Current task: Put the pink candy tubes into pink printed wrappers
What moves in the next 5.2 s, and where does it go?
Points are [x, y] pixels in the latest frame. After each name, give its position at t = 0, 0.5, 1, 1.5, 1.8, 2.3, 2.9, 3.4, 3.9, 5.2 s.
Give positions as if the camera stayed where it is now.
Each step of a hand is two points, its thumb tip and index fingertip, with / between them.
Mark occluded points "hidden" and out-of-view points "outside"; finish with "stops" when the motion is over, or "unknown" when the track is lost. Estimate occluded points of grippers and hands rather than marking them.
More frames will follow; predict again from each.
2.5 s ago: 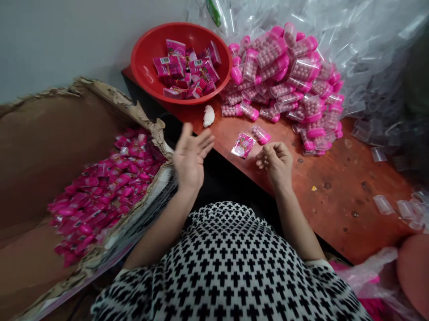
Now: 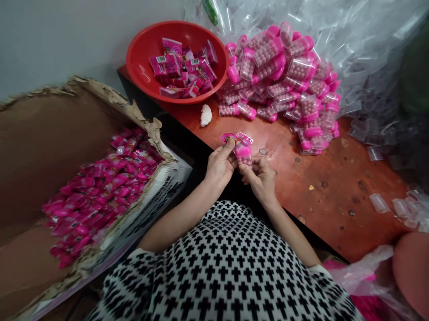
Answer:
pink-capped candy tube: [244, 157] [243, 156] [245, 156] [245, 154] [245, 154] [242, 165] [239, 152] [237, 151] [240, 154] hidden
pink printed wrapper: [229, 140] [238, 136] [243, 138] [243, 137] [243, 138] [247, 148] [235, 127] [229, 132] [237, 142] hidden
left hand: [235, 138]/[234, 144] [245, 144]/[243, 152] [251, 147]/[246, 155] [248, 148]/[246, 157] [249, 152]/[245, 159] [251, 159]/[247, 166] [237, 140]/[237, 149] [240, 141]/[239, 147] [247, 153]/[245, 160] [245, 149]/[247, 144]
right hand: [241, 166]/[246, 164] [240, 163]/[246, 163] [243, 161]/[247, 162] [244, 159]/[247, 162] [243, 163]/[246, 162] [256, 131]/[255, 134] [241, 160]/[244, 160] [242, 164]/[246, 163] [244, 159]/[248, 160] [253, 144]/[259, 139]

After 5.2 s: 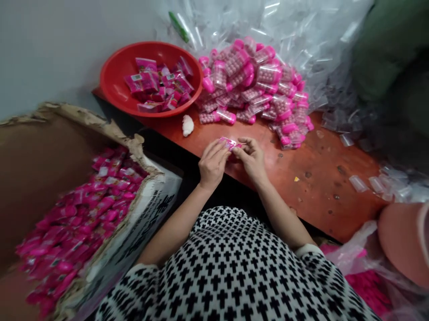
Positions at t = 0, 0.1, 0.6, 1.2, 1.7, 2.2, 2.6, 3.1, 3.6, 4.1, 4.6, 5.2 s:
pink printed wrapper: [230, 144] [233, 148] [236, 153] [225, 153] [210, 153] [203, 152] [204, 151] [211, 146] [221, 144] [218, 144] [214, 141] [219, 151]
pink-capped candy tube: hidden hidden hidden [276, 127] [266, 132] [245, 150] [224, 169] [227, 164] [228, 161] stops
left hand: [228, 152]/[230, 147] [228, 153]/[229, 145] [234, 156]/[231, 158] [223, 152]/[223, 154] [212, 147]/[208, 153] [202, 147]/[201, 149] [211, 147]/[209, 152] [223, 150]/[221, 158] [230, 153]/[228, 160] [227, 153]/[226, 160] [223, 152]/[223, 157] [226, 159]/[226, 168]
right hand: [234, 146]/[240, 141] [234, 146]/[239, 140] [281, 128]/[276, 125] [279, 128]/[277, 122] [275, 139]/[268, 130] unknown

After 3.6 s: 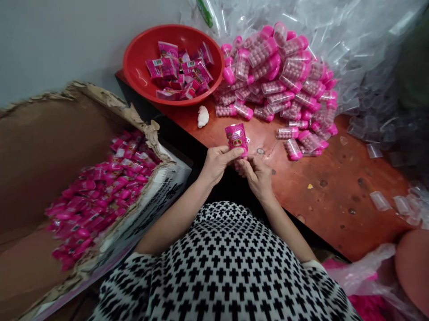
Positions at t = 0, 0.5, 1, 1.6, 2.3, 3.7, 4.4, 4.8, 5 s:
pink printed wrapper: [239, 141] [239, 141] [239, 141] [239, 141] [239, 141] [241, 143] [251, 156] [239, 156] [229, 148]
left hand: [245, 150]/[241, 157] [242, 150]/[239, 157] [238, 149]/[237, 154] [240, 157]/[238, 166] [181, 143]/[195, 131] [240, 149]/[240, 140] [251, 158]/[248, 161] [243, 151]/[238, 156] [230, 142]/[229, 146]
right hand: [241, 161]/[240, 161] [240, 158]/[241, 158] [238, 163]/[241, 159] [239, 165]/[243, 163] [262, 148]/[263, 153] [253, 153]/[256, 158] [250, 150]/[250, 145] [300, 151]/[287, 146] [289, 150]/[291, 147]

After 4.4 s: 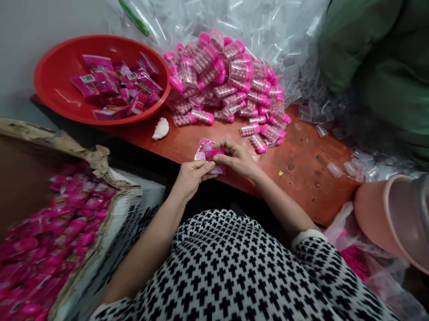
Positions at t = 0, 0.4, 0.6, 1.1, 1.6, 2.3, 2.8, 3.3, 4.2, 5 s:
pink printed wrapper: [214, 161] [203, 164] [192, 158] [183, 155] [187, 149] [190, 147] [206, 156] [185, 147] [187, 146] [191, 146]
pink-capped candy tube: [258, 144] [258, 148] [252, 144] [209, 167] [209, 167] [206, 163] [206, 181] [196, 170] [202, 165] [204, 166]
left hand: [216, 163]/[216, 166] [208, 158]/[205, 163] [193, 151]/[194, 156] [191, 149]/[195, 154] [201, 151]/[203, 159] [206, 152]/[207, 162] [221, 165]/[214, 175] [200, 151]/[202, 164] [205, 156]/[204, 162] [203, 156]/[203, 165]
right hand: [215, 155]/[214, 149] [263, 144]/[252, 142] [253, 146]/[254, 142] [210, 172]/[218, 171] [208, 170]/[215, 168] [210, 166]/[215, 168] [218, 145]/[218, 141] [210, 157]/[214, 153] [202, 173]/[208, 170] [204, 173]/[210, 172]

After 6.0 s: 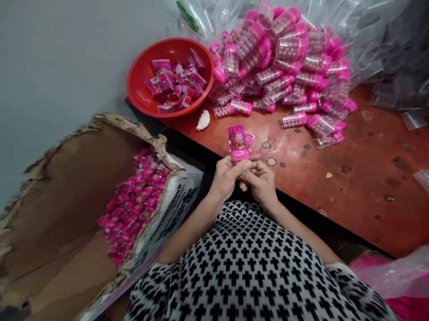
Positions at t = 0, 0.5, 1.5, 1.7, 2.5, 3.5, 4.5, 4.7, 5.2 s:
pink printed wrapper: [237, 139] [232, 144] [237, 144] [238, 145] [234, 145] [228, 152] hidden hidden hidden
pink printed wrapper: [249, 139] [249, 139] [249, 139] [249, 139] [249, 139] [249, 139] [244, 138] [246, 134] [238, 150]
left hand: [251, 161]/[252, 157] [252, 158]/[252, 162] [248, 154]/[246, 160] [246, 157]/[246, 166] [242, 153]/[242, 164] [238, 164]/[239, 171] [240, 143]/[241, 138] [241, 145]/[238, 134] [240, 152]/[238, 154]
right hand: [239, 170]/[245, 173] [240, 174]/[244, 174] [243, 169]/[248, 170] [245, 169]/[248, 172] [242, 168]/[247, 169] [235, 165]/[245, 165] [248, 141]/[253, 137] [244, 136]/[253, 127] [264, 121]/[272, 121]

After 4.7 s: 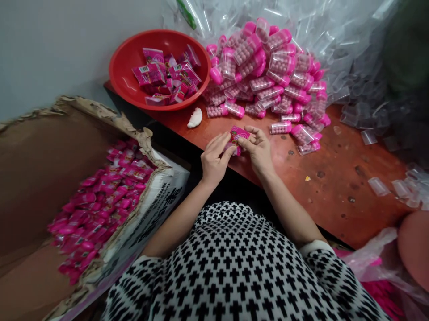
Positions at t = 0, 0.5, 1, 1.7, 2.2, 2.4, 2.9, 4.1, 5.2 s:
pink printed wrapper: [239, 136] [230, 151] [220, 146] [221, 140] [225, 135] [227, 134] [235, 135] hidden hidden
pink-capped candy tube: [280, 128] [283, 126] [272, 135] [239, 157] [239, 155] [239, 154] [240, 155] hidden hidden
pink printed wrapper: hidden [233, 139] [233, 139] [233, 139] [233, 139] [233, 139] [233, 139] [234, 142] [235, 154]
left hand: [234, 146]/[232, 136] [233, 153]/[230, 155] [219, 141]/[217, 147] [221, 138]/[223, 145] [232, 139]/[230, 146] [236, 141]/[235, 148] [243, 148]/[241, 154] [232, 148]/[228, 138] [239, 151]/[234, 154]
right hand: [238, 138]/[246, 130] [257, 126]/[263, 126] [270, 139]/[279, 126] [235, 162]/[240, 158] unknown

